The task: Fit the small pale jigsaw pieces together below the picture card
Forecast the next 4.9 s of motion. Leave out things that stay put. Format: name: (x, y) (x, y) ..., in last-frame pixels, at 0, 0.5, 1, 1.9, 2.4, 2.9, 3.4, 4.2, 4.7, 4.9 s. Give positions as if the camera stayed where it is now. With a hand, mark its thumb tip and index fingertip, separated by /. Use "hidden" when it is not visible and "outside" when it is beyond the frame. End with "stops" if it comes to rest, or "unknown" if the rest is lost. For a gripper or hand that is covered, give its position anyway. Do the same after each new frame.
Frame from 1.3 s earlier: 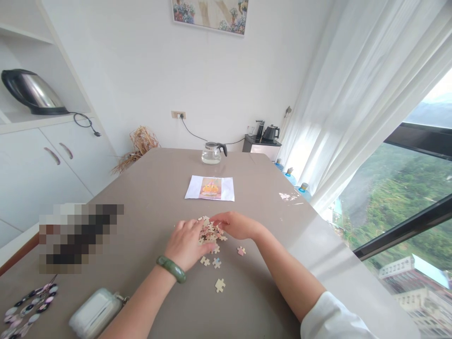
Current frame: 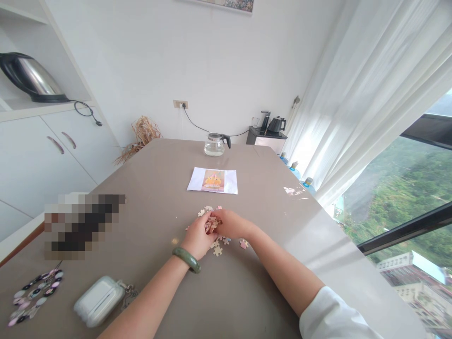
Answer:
bunch of small pale jigsaw pieces: (212, 225) (214, 234) (213, 228) (214, 235) (213, 231) (212, 226) (213, 228) (211, 225) (215, 230) (214, 232)
left hand: (216, 232)/(214, 211) (212, 221)/(212, 208) (208, 248)/(196, 216) (219, 255)/(205, 215) (216, 248)/(208, 226) (210, 227)/(209, 215) (209, 230)/(214, 215) (207, 219)/(209, 220) (207, 216)/(213, 210) (204, 215)/(211, 209)
right hand: (219, 229)/(211, 223) (218, 218)/(212, 215) (243, 247)/(243, 229) (213, 233)/(204, 221) (223, 244)/(215, 222) (219, 224)/(214, 222) (219, 228)/(216, 225) (215, 219)/(211, 219) (221, 217)/(213, 215) (223, 217)/(211, 215)

